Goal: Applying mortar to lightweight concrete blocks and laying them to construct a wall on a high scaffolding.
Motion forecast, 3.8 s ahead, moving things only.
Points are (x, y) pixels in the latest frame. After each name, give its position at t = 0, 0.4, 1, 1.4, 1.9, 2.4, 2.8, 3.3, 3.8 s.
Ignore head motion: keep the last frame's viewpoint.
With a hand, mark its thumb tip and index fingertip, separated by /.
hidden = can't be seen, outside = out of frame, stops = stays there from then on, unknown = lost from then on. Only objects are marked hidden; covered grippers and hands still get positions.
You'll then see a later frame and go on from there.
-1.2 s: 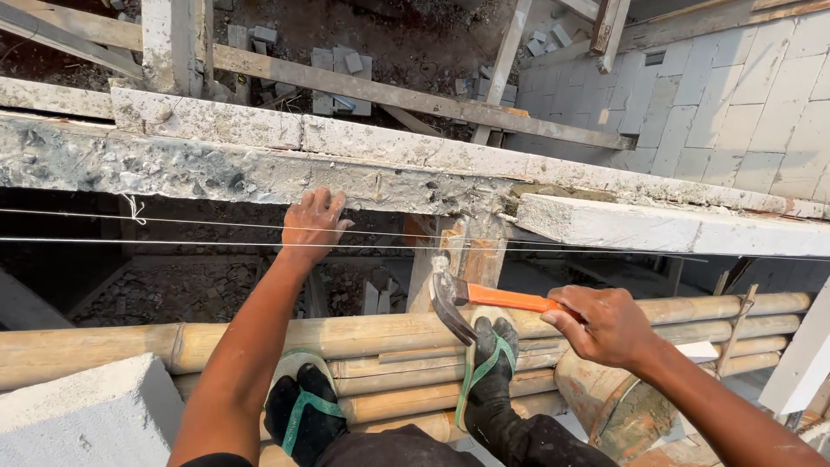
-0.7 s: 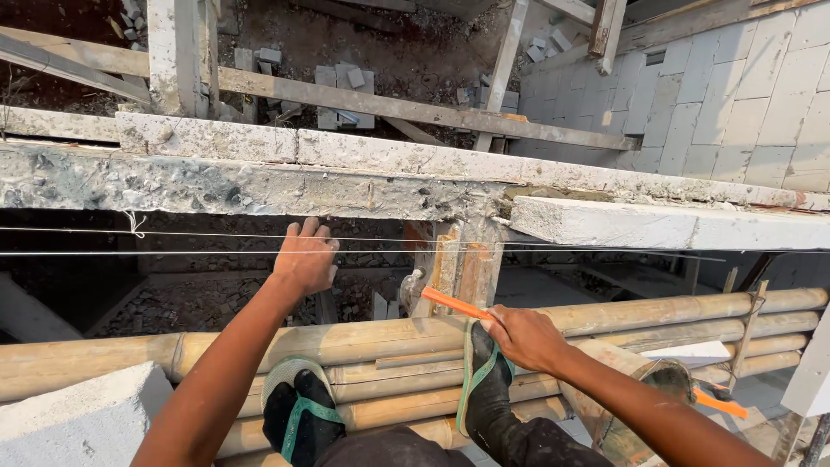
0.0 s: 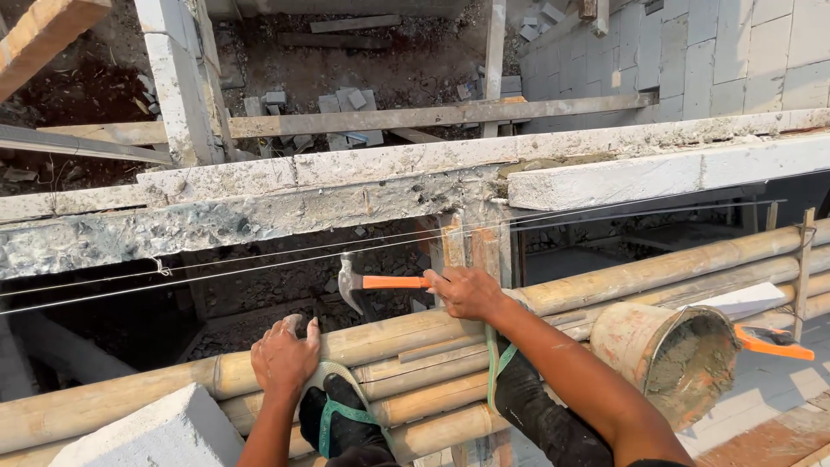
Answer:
claw hammer with orange handle: (383, 282) (404, 257) (407, 262) (419, 266) (357, 324) outside outside outside (406, 359)
white lightweight concrete block: (156, 437) (156, 437) (156, 437) (156, 437) (156, 437) outside outside outside hidden
left hand: (312, 321)/(294, 318) (309, 324)/(296, 323) (307, 329)/(293, 328) (305, 326)/(291, 320) outside outside outside outside/(191, 445) (292, 371)/(273, 339)
right hand: (439, 286)/(434, 267) (456, 277)/(446, 256) (453, 280)/(456, 267) (459, 285)/(463, 271) (397, 326)/(395, 306) (217, 458)/(223, 435) outside/(173, 461) outside/(232, 446) (472, 394)/(468, 360)

